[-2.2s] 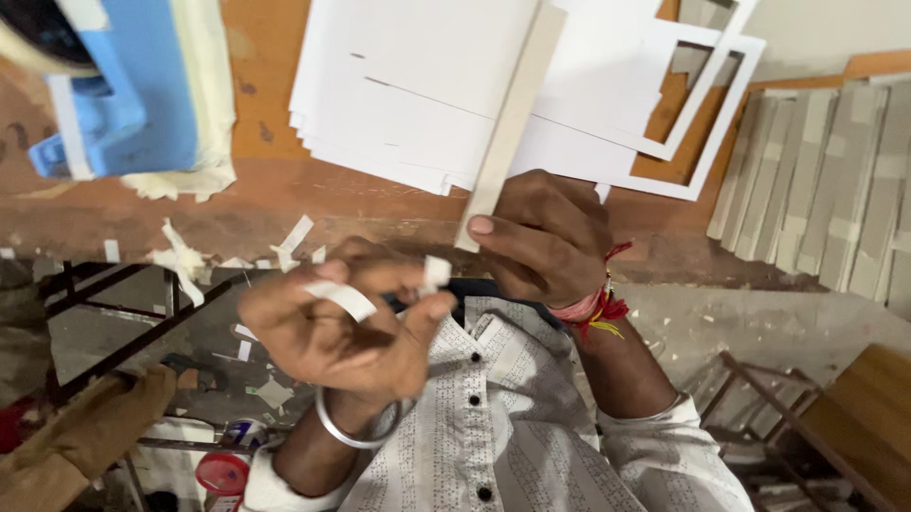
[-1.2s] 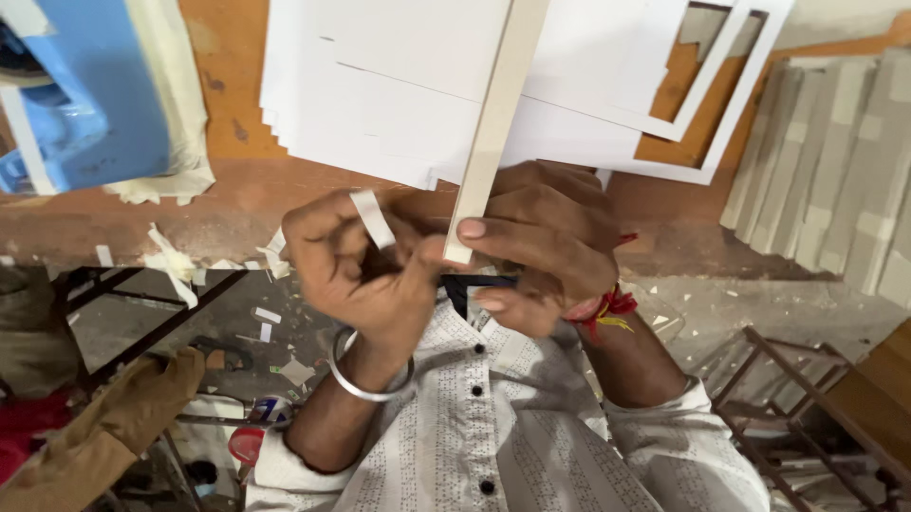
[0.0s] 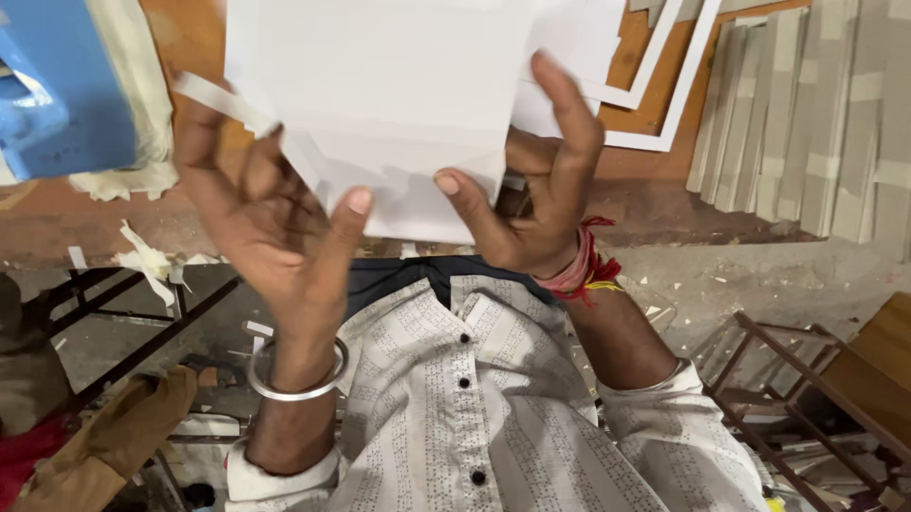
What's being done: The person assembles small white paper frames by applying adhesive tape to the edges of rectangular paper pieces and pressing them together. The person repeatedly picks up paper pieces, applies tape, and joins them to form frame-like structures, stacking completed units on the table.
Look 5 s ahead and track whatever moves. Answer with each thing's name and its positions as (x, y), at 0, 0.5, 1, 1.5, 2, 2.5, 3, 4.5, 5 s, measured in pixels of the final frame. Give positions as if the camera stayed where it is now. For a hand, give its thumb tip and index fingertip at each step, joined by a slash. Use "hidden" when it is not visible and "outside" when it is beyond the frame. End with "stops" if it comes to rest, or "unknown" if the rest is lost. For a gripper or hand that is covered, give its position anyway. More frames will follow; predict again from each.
beige and white card frame with window: (399, 114) (376, 143) (361, 144) (389, 192) (359, 229) (382, 269) (422, 198) (429, 156) (434, 154)
strip of masking tape: (225, 102) (183, 79) (193, 79) (216, 83) (220, 89) (251, 92) (316, 227) (349, 211) (331, 218)
left hand: (358, 183)/(195, 102) (338, 175)/(160, 98) (341, 168)/(167, 102) (342, 171)/(214, 100) (346, 167)/(215, 97) (348, 167)/(245, 102) (363, 213)/(329, 210) (406, 273)/(338, 190) (403, 274)/(325, 195)
right hand: (443, 175)/(525, 78) (448, 177)/(463, 100) (447, 177)/(465, 138) (443, 174)/(468, 151) (450, 179)/(459, 160) (451, 178)/(458, 161) (490, 144)/(499, 100) (441, 217)/(487, 132) (463, 201)/(507, 123)

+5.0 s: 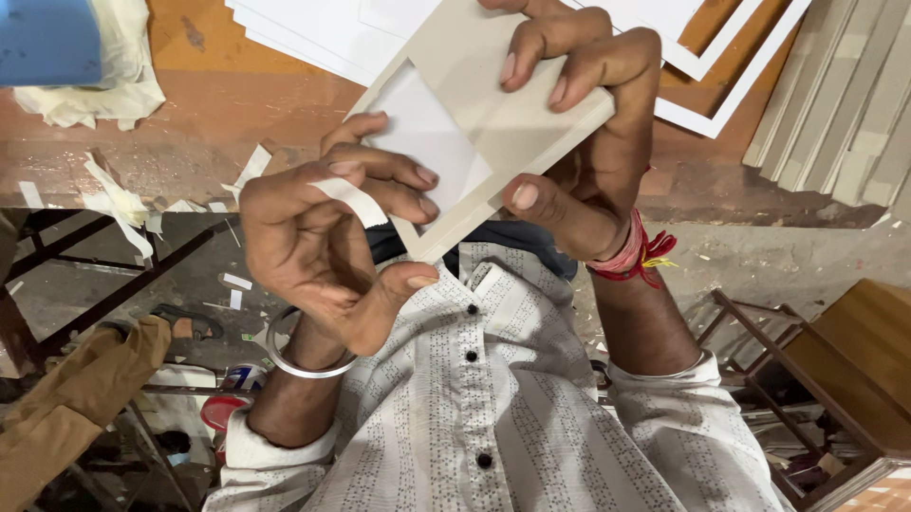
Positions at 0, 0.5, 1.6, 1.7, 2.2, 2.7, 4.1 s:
beige and white card frame with window: (477, 125) (478, 151) (458, 157) (438, 171) (408, 188) (418, 185) (410, 197)
strip of masking tape: (350, 198) (553, 223) (347, 217) (342, 221) (303, 255) (310, 272) (304, 283)
left hand: (431, 267)/(344, 170) (549, 256)/(545, 203) (381, 227)/(323, 208) (369, 239)/(312, 218) (345, 272)/(267, 251) (344, 277)/(266, 262) (324, 283)/(269, 275)
right hand: (505, 183)/(566, 90) (529, 130)/(579, 65) (438, 247)/(450, 239) (437, 256)/(446, 245) (443, 236)/(459, 219) (464, 226)/(466, 199) (445, 234)/(454, 223)

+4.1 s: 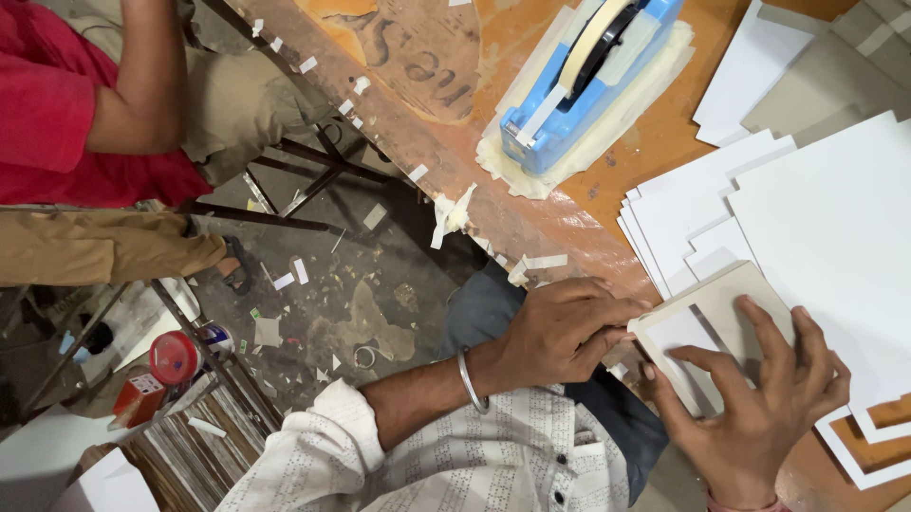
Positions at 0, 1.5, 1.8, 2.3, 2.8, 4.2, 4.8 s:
beige and white card frame with window: (719, 341) (720, 327) (728, 335) (722, 332) (696, 345) (670, 335) (667, 332)
strip of masking tape: (635, 324) hidden (623, 334) (616, 314) (575, 300) hidden hidden
left hand: (625, 333)/(640, 306) (630, 333)/(630, 323) (616, 315)/(638, 310) (615, 316)/(632, 286) (587, 345)/(576, 288) (597, 357)/(587, 360) (598, 353)/(592, 357)
right hand: (659, 371)/(678, 372) (658, 371)/(671, 362) (654, 376)/(671, 374) (653, 375)/(672, 377) (641, 376)/(650, 369) (649, 386)/(656, 379) (644, 388)/(637, 370)

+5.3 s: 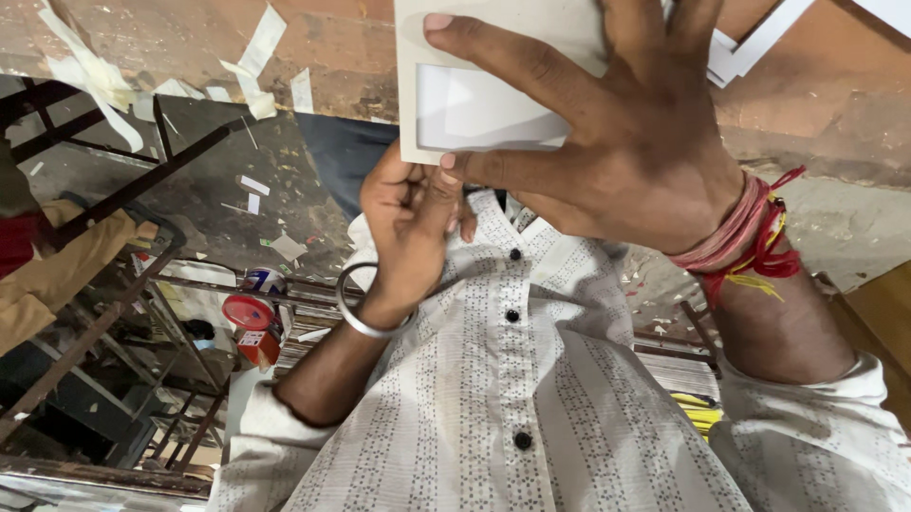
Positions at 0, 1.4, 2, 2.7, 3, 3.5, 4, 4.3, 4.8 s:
beige and white card frame with window: (512, 57) (493, 51) (486, 72) (475, 62) (480, 66) (476, 69) (482, 76) (481, 74) (467, 48)
left hand: (451, 163)/(458, 158) (334, 87)/(182, 28) (462, 192)/(445, 139) (436, 167)/(408, 139) (428, 158)/(389, 126) (421, 153)/(401, 154) (394, 156)/(397, 153) (405, 145)/(402, 147) (407, 135)/(394, 145)
right hand: (528, 191)/(483, 171) (470, 233)/(494, 128) (536, 151)/(481, 11) (579, 147)/(561, 55) (564, 144)/(526, 59) (528, 134)/(506, 78) (543, 132)/(515, 86) (532, 132)/(508, 78) (486, 160)/(450, 112)

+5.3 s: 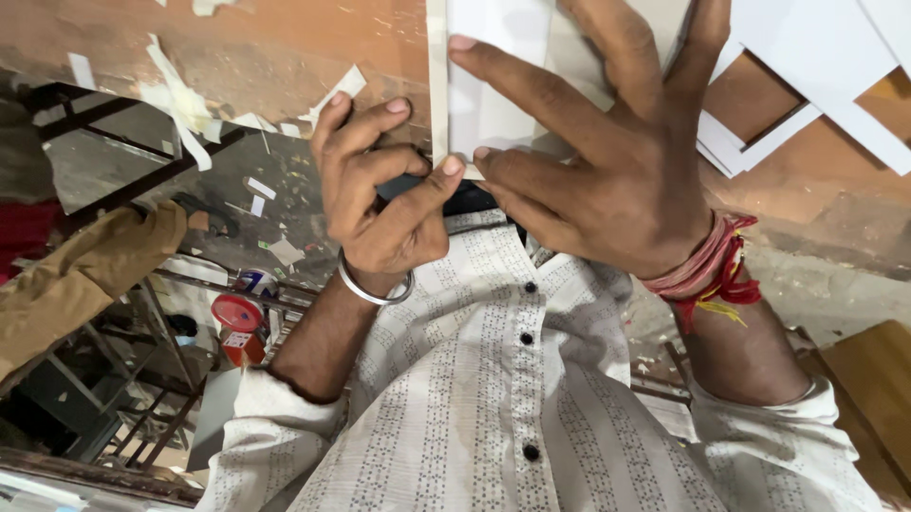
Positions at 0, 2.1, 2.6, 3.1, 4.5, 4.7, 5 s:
beige and white card frame with window: (541, 64) (556, 72) (561, 76) (565, 68) (520, 93) (512, 101) (509, 99)
strip of masking tape: hidden hidden hidden hidden (362, 144) (469, 241) (522, 202)
strip of masking tape: hidden hidden hidden hidden (279, 183) (354, 267) (433, 198)
right hand: (521, 188)/(528, 176) (509, 191)/(519, 189) (510, 193)/(518, 187) (525, 189)/(526, 181) (593, 207)/(567, 112) (572, 218)/(555, 117) (554, 208)/(531, 105)

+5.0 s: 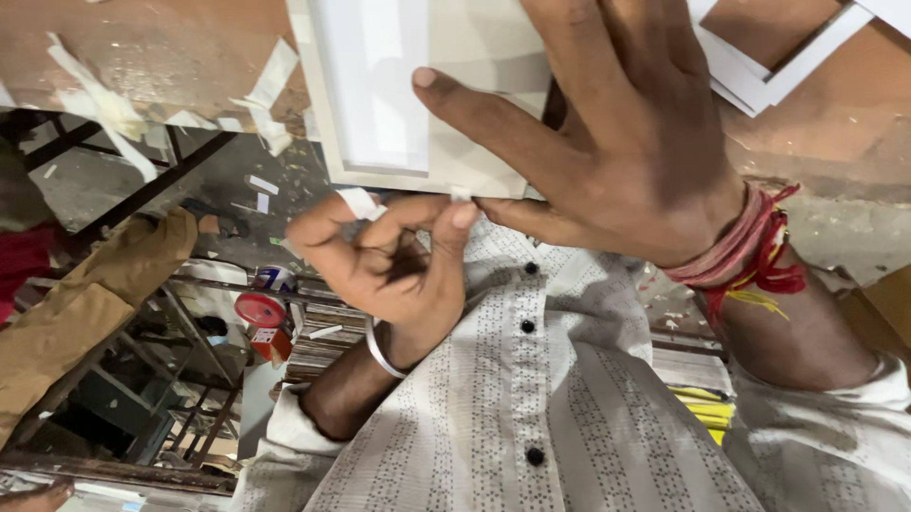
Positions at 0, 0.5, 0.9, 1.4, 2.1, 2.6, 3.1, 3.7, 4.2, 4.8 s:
beige and white card frame with window: (427, 78) (422, 85) (425, 86) (455, 198) (414, 56) (422, 43) (423, 36) (446, 48) (451, 41) (467, 51)
strip of masking tape: (460, 195) (455, 185) (453, 214) (533, 346) outside hidden hidden hidden hidden outside
strip of masking tape: (362, 203) (352, 169) (281, 191) (189, 233) outside (174, 160) (208, 197) (243, 160) (289, 234) (440, 172)
left hand: (467, 204)/(372, 199) (447, 187)/(362, 175) (434, 184)/(299, 173) (449, 219)/(283, 149) (258, 57)/outside (393, 184)/(157, 154) (375, 171)/(173, 193) (355, 162)/(212, 147) (338, 234)/(284, 210) (432, 167)/(432, 178)
right hand: (500, 195)/(440, 86) (441, 192)/(315, 52) (492, 226)/(452, 111) (527, 378)/(513, 225) (464, 253)/(510, 182) (474, 183)/(433, 65) (495, 167)/(489, 114) (493, 175)/(502, 136) (484, 191)/(485, 141) (508, 190)/(498, 121)

